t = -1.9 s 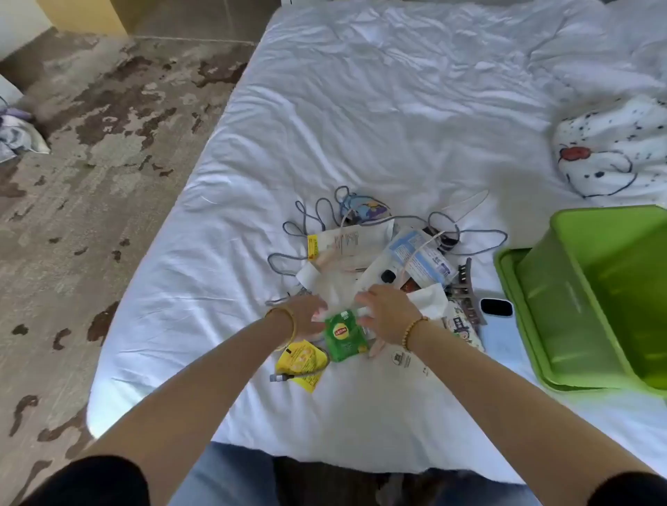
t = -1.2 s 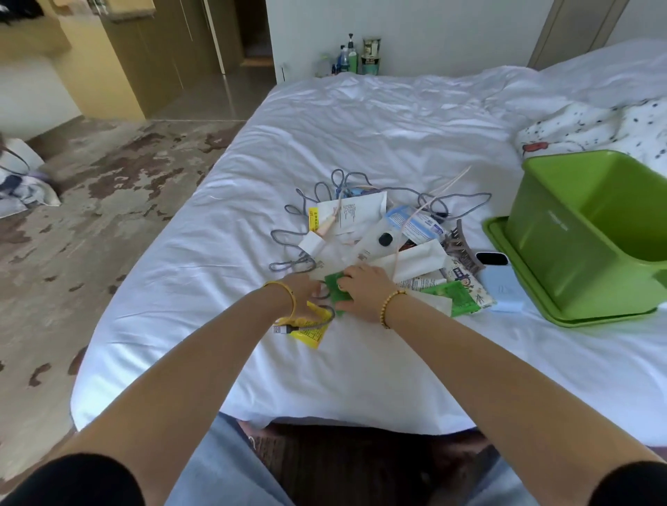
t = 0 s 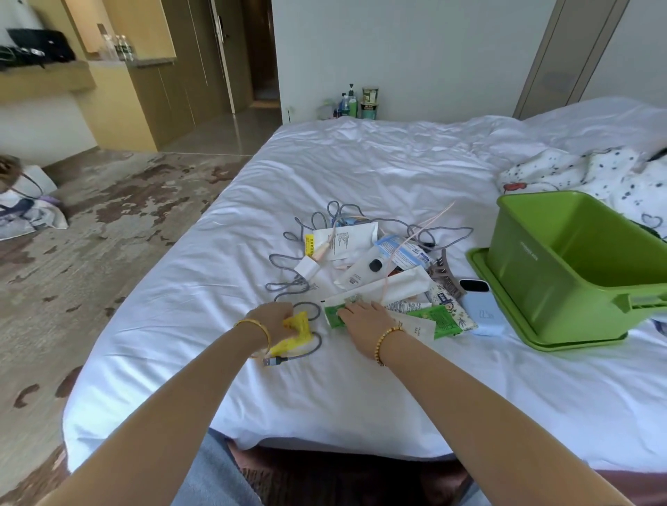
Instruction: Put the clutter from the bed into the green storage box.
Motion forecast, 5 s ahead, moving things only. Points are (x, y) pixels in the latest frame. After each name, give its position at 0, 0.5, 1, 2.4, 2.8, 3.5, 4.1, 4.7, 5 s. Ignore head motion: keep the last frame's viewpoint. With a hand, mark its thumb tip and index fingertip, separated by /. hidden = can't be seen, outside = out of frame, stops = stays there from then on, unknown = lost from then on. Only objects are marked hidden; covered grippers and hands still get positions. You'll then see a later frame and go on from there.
yellow tea bag packet: (293, 334) (422, 226) hidden hidden hidden hidden hidden hidden hidden
green Lipton tea bag packet: (336, 315) (475, 224) hidden hidden hidden hidden hidden hidden hidden
green Lipton tea bag packet: (438, 320) (438, 320) hidden (434, 314) (520, 247) hidden hidden hidden hidden
white square sachet: (416, 330) (416, 330) hidden (413, 284) (459, 236) hidden hidden hidden hidden
long white packet: (381, 290) (381, 290) (381, 290) (381, 290) (381, 290) (381, 290) (381, 290) (381, 292) (367, 279)
small white tube with black cap: (409, 307) (409, 307) (409, 307) (409, 307) (409, 307) (409, 307) (409, 307) (393, 312) (399, 304)
left hand: (296, 329)/(288, 326) (402, 229)/(407, 223) (610, 260)/(583, 250) (391, 292)/(389, 291) (447, 244)/(452, 235) (503, 256)/(504, 247) (372, 315)/(369, 299) (344, 310)/(345, 309) (352, 293)/(348, 291)
right hand: (358, 325)/(340, 307) (488, 233)/(488, 230) (630, 265)/(621, 239) (444, 321)/(443, 319) (520, 272)/(516, 266) (601, 265)/(594, 242) (430, 324)/(421, 301) (414, 322)/(414, 312) (411, 306)/(415, 316)

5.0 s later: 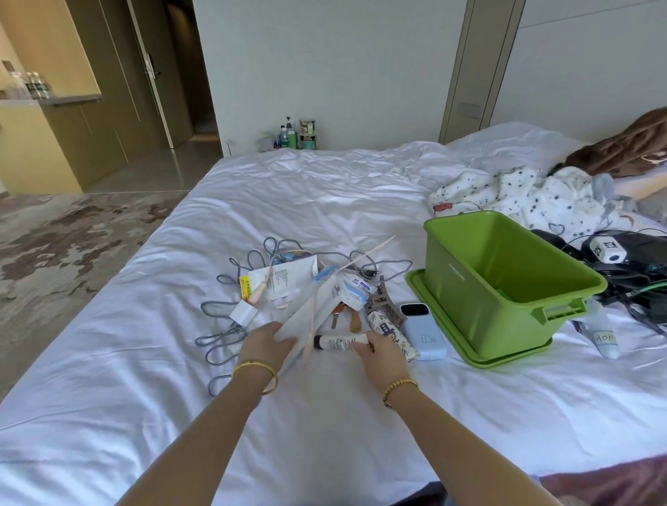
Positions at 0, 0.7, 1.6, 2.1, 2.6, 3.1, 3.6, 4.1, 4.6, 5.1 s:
long white packet: (310, 316) (362, 254) (467, 270) (467, 270) (467, 270) (467, 270) (467, 270) (467, 270) hidden hidden
small white tube with black cap: (341, 341) (435, 233) (501, 288) (503, 293) (503, 293) (503, 293) (503, 293) (503, 293) hidden hidden
patterned hand cream tube: (392, 334) (392, 334) (392, 334) (384, 327) (381, 327) (382, 327) (414, 269) (544, 270) (517, 266) (511, 294)
small wooden hairbrush: (354, 320) (354, 320) (354, 320) (354, 320) (351, 314) (348, 307) (365, 249) (459, 246) (496, 285) (496, 285)
pale blue pen: hidden hidden (298, 357) (298, 357) (298, 357) (298, 357) (298, 357) (298, 357) (298, 357) (306, 341)
left hand: (291, 336)/(287, 334) (361, 265)/(362, 257) (422, 307)/(422, 300) (340, 333)/(341, 329) (357, 327)/(346, 318) (330, 308)/(333, 320) (338, 258)/(352, 263) (449, 242)/(469, 245) (479, 261)/(487, 276) (364, 312)/(360, 303)
right hand: (353, 343)/(357, 353) (470, 235)/(446, 258) (528, 302)/(509, 280) (389, 352)/(394, 334) (392, 351)/(396, 340) (393, 341)/(394, 340) (424, 279)/(411, 284) (572, 267)/(557, 278) (542, 278)/(530, 265) (432, 307)/(415, 298)

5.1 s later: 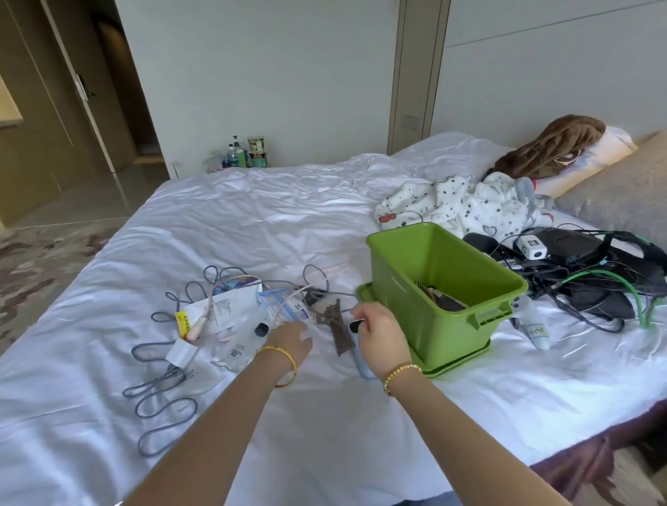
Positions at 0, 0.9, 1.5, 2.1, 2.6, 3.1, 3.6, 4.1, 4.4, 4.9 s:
brown hair claw clip: (337, 327) (326, 334) (322, 329) (451, 285) hidden hidden hidden hidden hidden hidden
pale blue pen: (248, 376) (261, 345) (289, 319) (411, 245) hidden hidden hidden hidden hidden hidden
translucent packet with black round item: (246, 342) (246, 342) (246, 342) (246, 342) (246, 342) (246, 342) (246, 342) (251, 334) (243, 343) (216, 323)
white amenity packet: hidden hidden hidden hidden hidden hidden hidden hidden (267, 370) (251, 342)
left hand: (307, 336)/(305, 326) (256, 361)/(259, 374) (298, 311)/(296, 316) (409, 248)/(416, 240) (419, 289)/(409, 270) (271, 349)/(273, 338) (198, 391)/(195, 368) (237, 356)/(222, 365) (213, 360)/(215, 363) (169, 326)/(180, 326)
right hand: (370, 325)/(354, 317) (328, 352)/(327, 336) (338, 341)/(328, 333) (462, 286)/(454, 273) (457, 298)/(446, 280) (325, 349)/(308, 323) (249, 379)/(251, 350) (262, 352)/(269, 357) (267, 357)/(263, 359) (257, 332)/(247, 337)

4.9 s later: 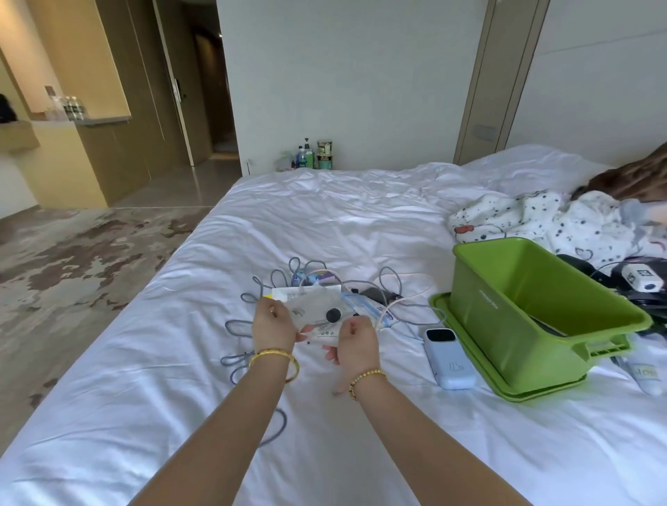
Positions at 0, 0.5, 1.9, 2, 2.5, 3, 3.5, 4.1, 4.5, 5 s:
translucent packet with black round item: (314, 310) (379, 250) hidden hidden hidden hidden hidden hidden hidden hidden
white amenity packet: (327, 334) (401, 272) (498, 298) (489, 282) (503, 290) stops
blue and white wipe packet: (365, 308) (365, 308) (365, 308) (365, 308) (365, 308) (363, 315) (366, 318) (485, 283) (582, 279) (523, 299)
small white sachet: hidden hidden (357, 320) (357, 320) (357, 320) (335, 308) (334, 308) (457, 270) (565, 263) hidden
left hand: (274, 306)/(283, 308) (365, 272)/(356, 262) (498, 297)/(502, 291) (469, 302)/(472, 294) (336, 331)/(335, 314) (306, 332)/(311, 312) (321, 330)/(313, 322) (425, 286)/(432, 276) (538, 277)/(536, 263) (510, 303)/(511, 297)
right hand: (350, 324)/(342, 328) (439, 255)/(428, 250) (567, 298)/(539, 290) (536, 297)/(514, 288) (414, 335)/(401, 317) (384, 337)/(378, 310) (388, 334)/(382, 333) (522, 276)/(514, 285) (625, 293)/outside (551, 304)/(544, 294)

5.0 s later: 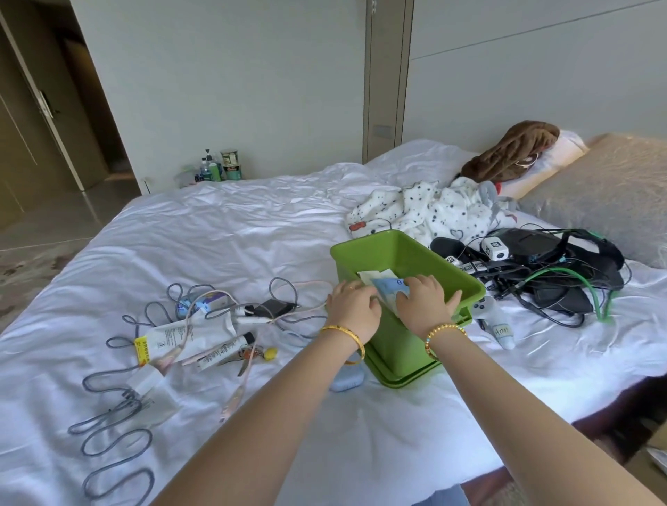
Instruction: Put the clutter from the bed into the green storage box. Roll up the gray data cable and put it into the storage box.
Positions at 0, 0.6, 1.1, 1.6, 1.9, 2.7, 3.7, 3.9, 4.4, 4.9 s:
gray data cable: (107, 417) (107, 417) (107, 417) (134, 441) (143, 458) (193, 420) (162, 463) (172, 474) outside outside
left hand: (370, 297)/(374, 290) (198, 356)/(212, 346) (117, 460)/(107, 444) (125, 455)/(106, 449) (127, 455)/(121, 471) (145, 460)/(144, 486) (119, 444)/(159, 436) (93, 471)/(132, 468) (105, 501)/outside outside
right hand: (405, 291)/(403, 282) (259, 344)/(249, 322) (162, 448)/(153, 427) (160, 443)/(152, 441) (163, 445)/(149, 434) (262, 401)/(241, 400) (173, 497)/outside outside outside outside

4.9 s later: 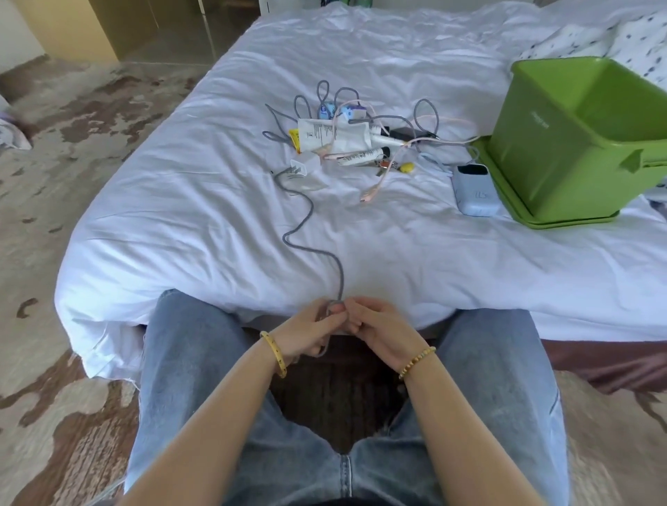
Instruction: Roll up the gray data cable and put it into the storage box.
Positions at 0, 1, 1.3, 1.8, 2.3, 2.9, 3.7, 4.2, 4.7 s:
gray data cable: (333, 303) (306, 297) (320, 284) (284, 280) (304, 298) (332, 306) (334, 317) (321, 288) (304, 265)
left hand: (352, 312)/(356, 322) (298, 280)/(302, 287) (306, 265)/(345, 268) (273, 257)/(282, 268) (297, 271)/(302, 288) (341, 308)/(337, 333) (347, 320)/(351, 343) (318, 273)/(323, 303) (290, 241)/(317, 236)
right hand: (344, 302)/(331, 315) (332, 298)/(336, 322) (341, 290)/(344, 321) (323, 319)/(329, 335) (354, 299)/(352, 297) (342, 294)/(335, 289) (339, 308)/(334, 306) (358, 280)/(357, 293) (351, 289)/(343, 309)

